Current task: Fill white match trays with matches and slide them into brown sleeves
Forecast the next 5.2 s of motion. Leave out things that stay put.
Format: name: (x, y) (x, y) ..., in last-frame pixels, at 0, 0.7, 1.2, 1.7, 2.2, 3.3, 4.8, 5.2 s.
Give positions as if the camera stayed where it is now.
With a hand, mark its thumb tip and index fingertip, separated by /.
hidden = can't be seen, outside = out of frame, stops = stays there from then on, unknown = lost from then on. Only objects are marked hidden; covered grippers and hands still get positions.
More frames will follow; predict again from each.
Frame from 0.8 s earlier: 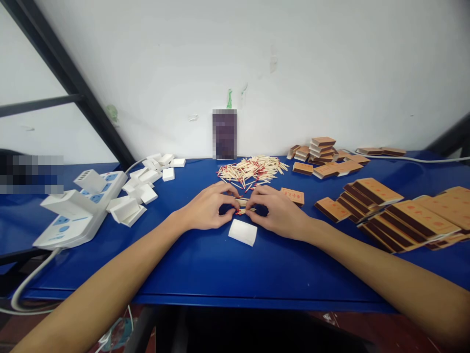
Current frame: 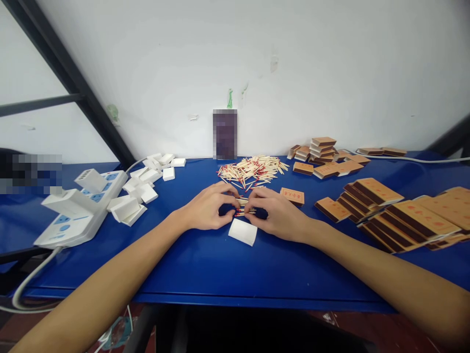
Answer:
white match tray: (242, 231) (242, 231) (245, 233) (247, 243) stops
bunch of red-tipped matches: (241, 211) (243, 211) (244, 211) (246, 215) (247, 221) stops
left hand: (234, 212)/(241, 211) (237, 216)/(241, 212) (241, 224)/(237, 220) (245, 220)/(238, 222) (231, 203)/(236, 204) (232, 205)/(239, 206) stops
right hand: (246, 213)/(244, 216) (248, 212)/(245, 212) (248, 212)/(246, 214) (248, 215)/(247, 217) (246, 202)/(243, 204) (249, 206)/(250, 209) (251, 207)/(246, 206) (251, 206)/(244, 206)

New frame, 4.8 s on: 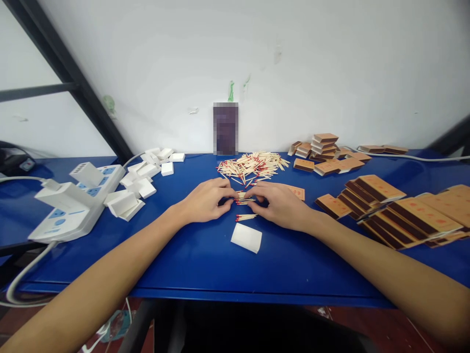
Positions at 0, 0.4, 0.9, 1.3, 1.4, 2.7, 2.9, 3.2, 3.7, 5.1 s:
left hand: (231, 201)/(238, 201) (231, 202)/(239, 202) (232, 202)/(240, 203) (231, 208)/(242, 215) (232, 209)/(243, 214) (227, 194)/(233, 193) (227, 194)/(234, 193) (227, 194)/(235, 193) (227, 194)/(235, 194) (230, 195)/(244, 188)
right hand: (250, 203)/(245, 202) (250, 202)/(243, 202) (250, 203)/(248, 206) (253, 197)/(247, 199) (253, 196)/(247, 197) (249, 198)/(244, 200) (251, 199)/(241, 196) (251, 200)/(239, 195) (253, 200)/(243, 198) (263, 188)/(254, 184)

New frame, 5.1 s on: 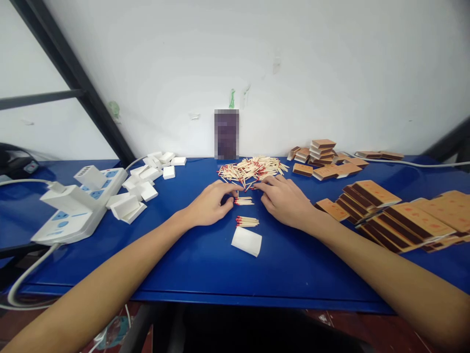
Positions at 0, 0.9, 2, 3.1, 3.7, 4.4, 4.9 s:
right hand: (264, 192)/(255, 188) (263, 193)/(255, 190) (258, 199)/(249, 195) (257, 204)/(239, 198) (257, 207)/(238, 206) stops

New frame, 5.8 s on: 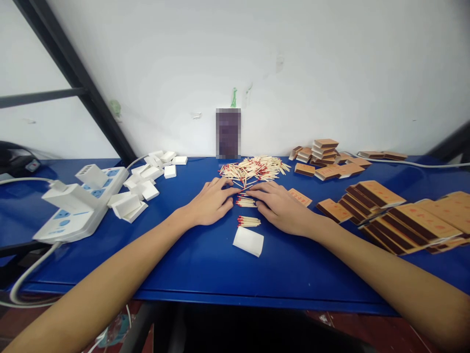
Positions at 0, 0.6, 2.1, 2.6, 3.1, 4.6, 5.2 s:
left hand: (233, 199)/(242, 192) (236, 202)/(244, 202) (235, 197)/(247, 191) (235, 196)/(245, 191) (238, 198)/(246, 187) (239, 198)/(245, 191) (234, 195)/(240, 192)
right hand: (257, 201)/(243, 196) (256, 201)/(242, 197) (266, 187)/(264, 191) (255, 189)/(245, 185) (254, 191)/(245, 191) (254, 193)/(245, 194) (249, 193)/(241, 198)

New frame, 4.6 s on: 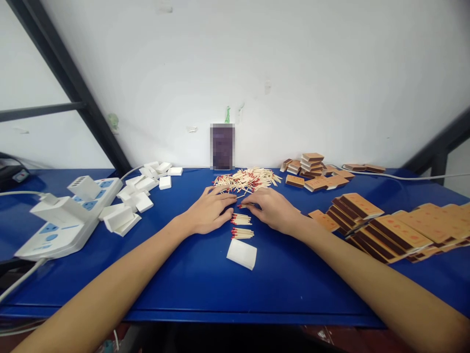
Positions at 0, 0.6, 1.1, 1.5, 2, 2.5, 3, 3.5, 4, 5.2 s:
left hand: (233, 210)/(239, 203) (228, 207)/(234, 204) (227, 207)/(234, 205) (226, 207)/(232, 208) (226, 206)/(231, 206) (225, 206)/(232, 204) (222, 205)/(229, 197) (225, 206)/(231, 199) (224, 204)/(230, 194) (230, 209)/(237, 204)
right hand: (248, 204)/(239, 205) (243, 205)/(236, 209) (242, 204)/(235, 207) (242, 204)/(236, 207) (242, 204)/(236, 207) (242, 205)/(237, 206) (241, 206)/(237, 207) (251, 200)/(241, 199) (259, 197)/(250, 190) (255, 198)/(245, 196)

